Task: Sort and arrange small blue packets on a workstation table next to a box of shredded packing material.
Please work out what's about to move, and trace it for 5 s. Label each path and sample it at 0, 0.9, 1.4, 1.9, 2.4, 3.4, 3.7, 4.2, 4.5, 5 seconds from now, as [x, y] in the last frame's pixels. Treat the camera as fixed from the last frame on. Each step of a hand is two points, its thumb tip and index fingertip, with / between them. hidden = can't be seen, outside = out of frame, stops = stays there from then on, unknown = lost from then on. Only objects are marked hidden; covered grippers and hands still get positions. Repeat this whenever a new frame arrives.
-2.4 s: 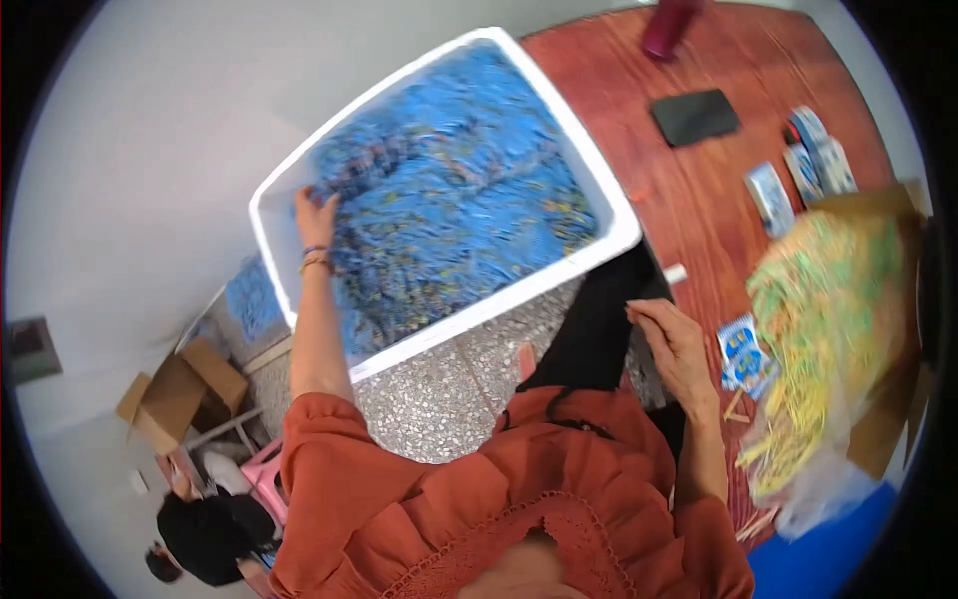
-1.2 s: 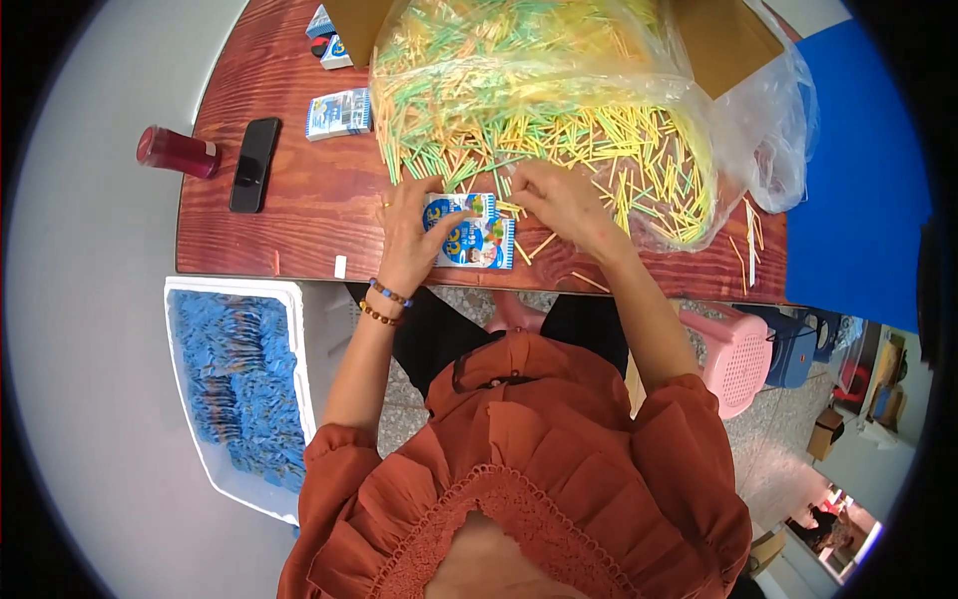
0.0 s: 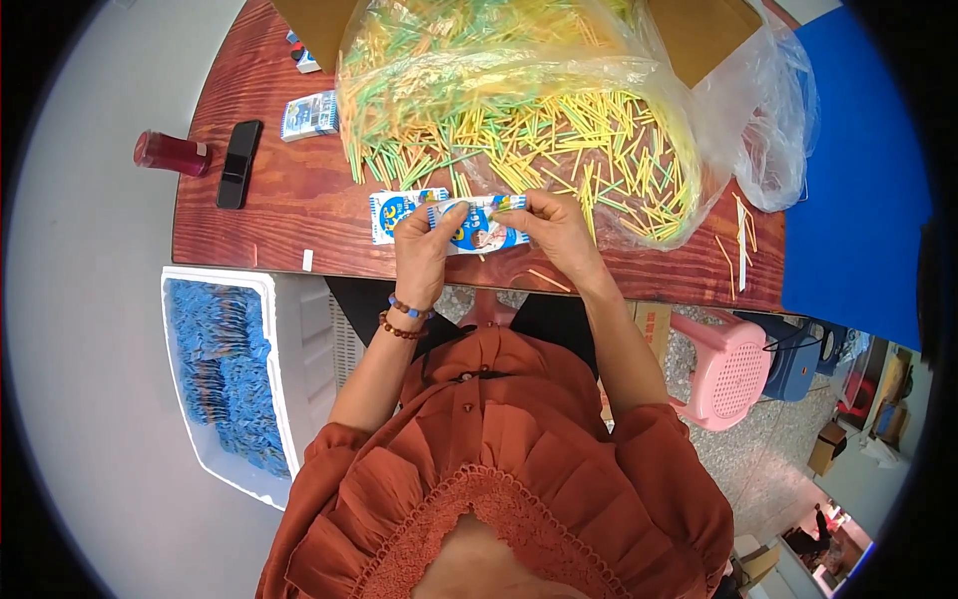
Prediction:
blue and white candy packet: [479, 225] [483, 218] [496, 216] [478, 214] [472, 212] [475, 211] [474, 211] [493, 205] [511, 189] [504, 193]
bunch of yellow candy straws: hidden hidden hidden hidden hidden hidden [625, 116] [629, 128] [620, 154] [568, 168]
left hand: [461, 208]/[463, 205] [455, 196]/[468, 199] [460, 198]/[472, 222] [441, 203]/[451, 228] [439, 202]/[451, 224] [435, 204]/[452, 210] [438, 205]/[455, 209] [450, 200]/[466, 203] [463, 184]/[490, 192] [470, 183]/[488, 189]
right hand: [501, 219]/[498, 220] [523, 234]/[522, 210] [518, 244]/[504, 225] [592, 90]/[608, 86] [598, 100]/[606, 100] [599, 117]/[603, 117] [619, 120]/[617, 121] [622, 124]/[614, 119] [618, 145]/[602, 134] [552, 163]/[538, 149]

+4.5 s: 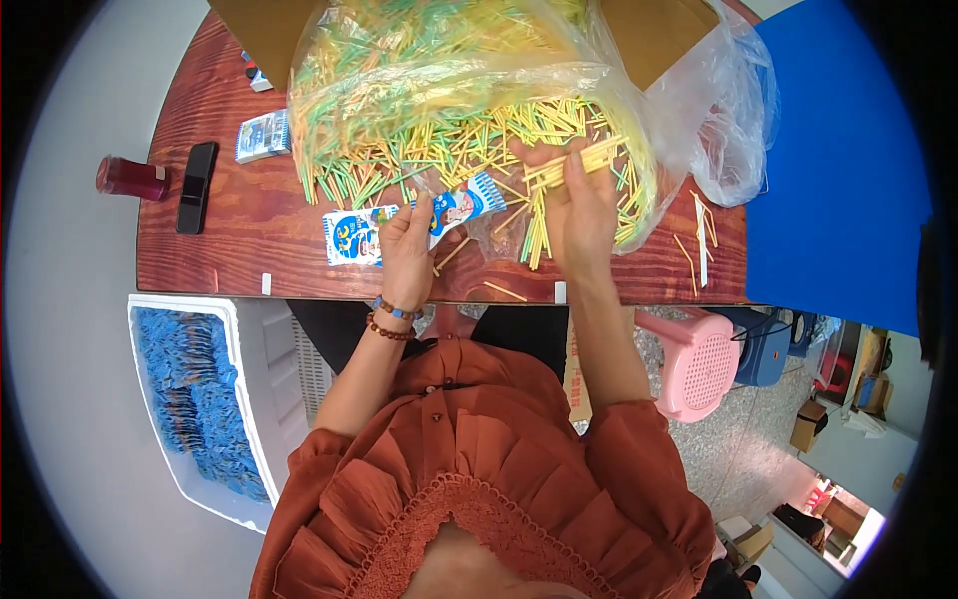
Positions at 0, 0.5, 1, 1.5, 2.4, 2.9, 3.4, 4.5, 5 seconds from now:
blue and white candy packet: [464, 204] [460, 208] [460, 194] [414, 195] [401, 196] [409, 197] [430, 198] [394, 182] [362, 171]
bunch of yellow candy straws: [575, 162] [522, 180] hidden hidden hidden hidden hidden hidden hidden
bunch of yellow and green candy straws: [536, 228] [537, 226] [539, 225] [540, 223] [556, 137] [572, 130] [583, 137] [416, 178] hidden
left hand: [419, 198]/[445, 205] [425, 197]/[443, 202] [424, 187]/[450, 184] [379, 195]/[403, 189] [368, 202]/[389, 192] [377, 201]/[398, 191] [396, 196]/[417, 191] [361, 187]/[379, 163] [360, 200]/[333, 158]
right hand: [574, 153]/[557, 143] [505, 175]/[491, 161] [487, 177]/[474, 137] [540, 239]/[562, 232] [537, 135]/[558, 122] [568, 132]/[566, 134] [570, 133]/[564, 129] [436, 185]/[427, 174] [408, 170]/[391, 163]

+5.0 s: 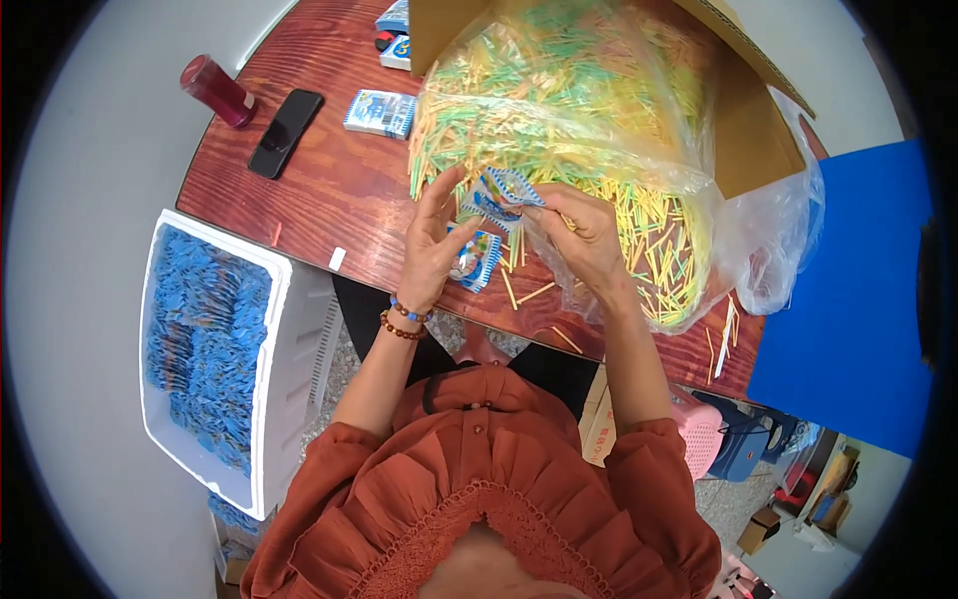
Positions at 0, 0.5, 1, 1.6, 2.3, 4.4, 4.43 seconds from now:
blue and white candy packet: [501, 198] [386, 156] [381, 140] stops
blue and white candy packet: [470, 256] [470, 256] [459, 249] [498, 235] [525, 251] [536, 250] [537, 251]
left hand: [477, 220]/[459, 169] [383, 156]/[385, 151] [372, 136]/[350, 120] [482, 229]/[481, 226] [494, 228]/[499, 231] [489, 227]/[504, 240] [490, 227]/[505, 240]
right hand: [538, 212]/[525, 200] [471, 183]/[468, 172] [484, 244]/[498, 235] [511, 241]/[510, 239] [536, 242]/[530, 253] [658, 208]/[650, 201] [658, 208]/[650, 201]

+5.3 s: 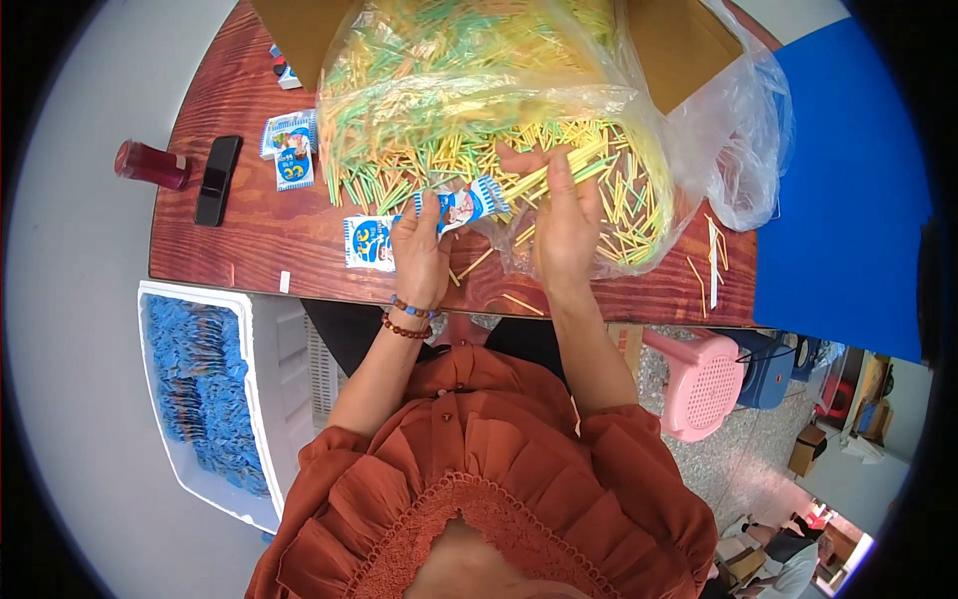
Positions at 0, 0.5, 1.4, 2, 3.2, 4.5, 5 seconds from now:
blue and white candy packet: [464, 205] [456, 209] [426, 179] [304, 170] [292, 163] stops
blue and white candy packet: [373, 241] [373, 241] [373, 241] [373, 241] [370, 244] [428, 218] [419, 218]
bunch of yellow candy straws: [554, 171] [507, 177] hidden hidden hidden hidden hidden
left hand: [427, 194]/[447, 201] [426, 196]/[447, 199] [394, 181]/[418, 164] [295, 198]/[304, 187] [350, 223]/[334, 206] [403, 199]/[414, 200] [385, 203]/[405, 213]
right hand: [564, 157]/[541, 151] [507, 177]/[479, 166] [426, 209]/[446, 125] [313, 156]/[324, 168] [400, 224]/[410, 205] [460, 203]/[451, 209] [594, 127]/[597, 125]

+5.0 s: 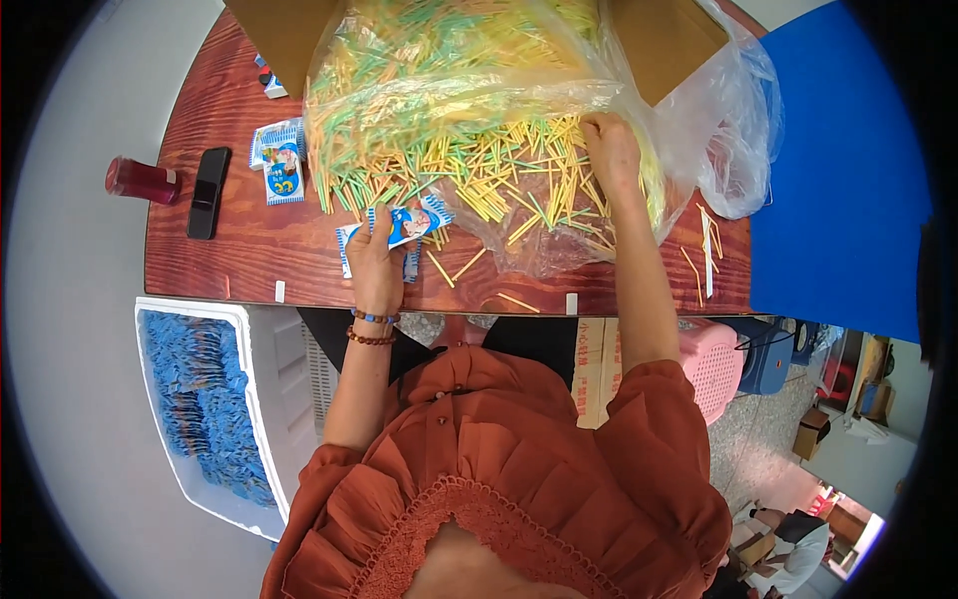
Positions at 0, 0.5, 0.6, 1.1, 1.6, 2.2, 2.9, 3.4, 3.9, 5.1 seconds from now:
blue and white candy packet: [410, 223] [408, 224] [411, 223] [405, 223] [414, 225] [430, 226] [452, 216] [445, 206] [423, 186] [293, 169]
bunch of yellow candy straws: hidden hidden hidden hidden [576, 144] [585, 151] [528, 188] [490, 182] hidden hidden
left hand: [375, 209]/[396, 218] [380, 211]/[399, 215] [382, 211]/[400, 214] [377, 211]/[398, 215] [388, 212]/[403, 215] [400, 211]/[416, 215] [418, 202]/[444, 201] [408, 196]/[441, 187] [394, 189]/[418, 171] [277, 185]/[272, 185]
right hand: [581, 122]/[584, 120] [554, 140]/[580, 128] [554, 143]/[579, 133] [553, 144]/[569, 132] [572, 145]/[571, 155] [576, 149]/[570, 147] [529, 180]/[519, 163] [498, 178]/[468, 149] [494, 165]/[466, 118] [322, 171]/[335, 158]

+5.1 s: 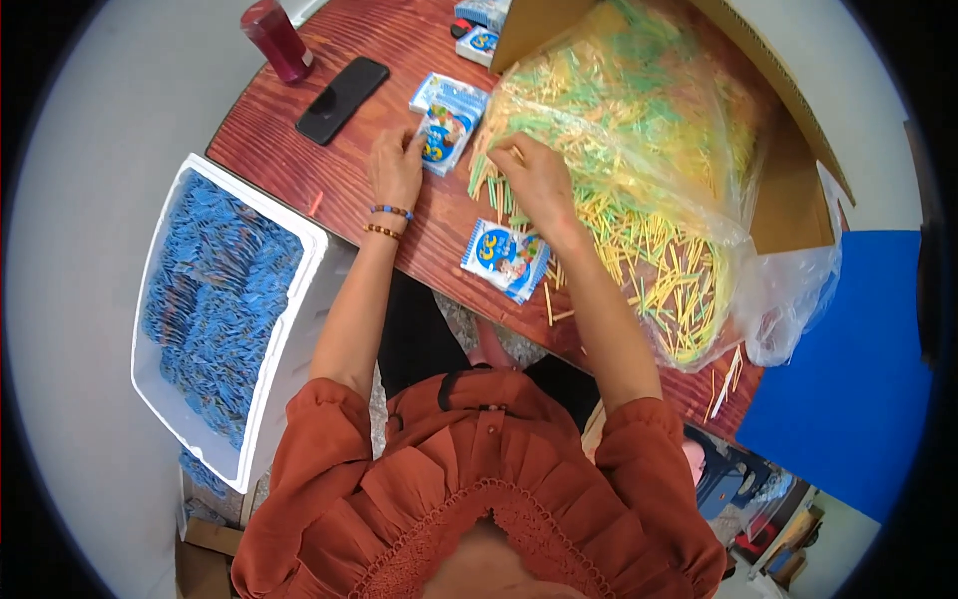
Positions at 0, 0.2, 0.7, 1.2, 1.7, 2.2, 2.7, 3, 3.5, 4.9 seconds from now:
blue and white candy packet: [506, 259] [504, 258] [530, 233] [583, 257] [583, 265] [595, 271] [584, 265] [574, 263] [585, 268] [590, 270]
bunch of yellow candy straws: hidden hidden hidden hidden hidden hidden hidden hidden [654, 278] [680, 272]
left hand: [420, 135]/[412, 132] [418, 133]/[409, 129] [471, 177]/[461, 159] [549, 235]/[550, 229] [547, 231]/[552, 234] [551, 232]/[561, 242] [539, 228]/[545, 239] [529, 229]/[537, 237] [540, 232]/[547, 246] [546, 237]/[553, 240]
right hand: [492, 157]/[503, 152] [519, 238]/[535, 226] [549, 229]/[547, 228] [588, 256]/[586, 263] [586, 262]/[580, 268] [591, 288]/[591, 275] [655, 224]/[663, 225] [644, 210]/[647, 212] [666, 245]/[664, 241] [696, 253]/[690, 244]

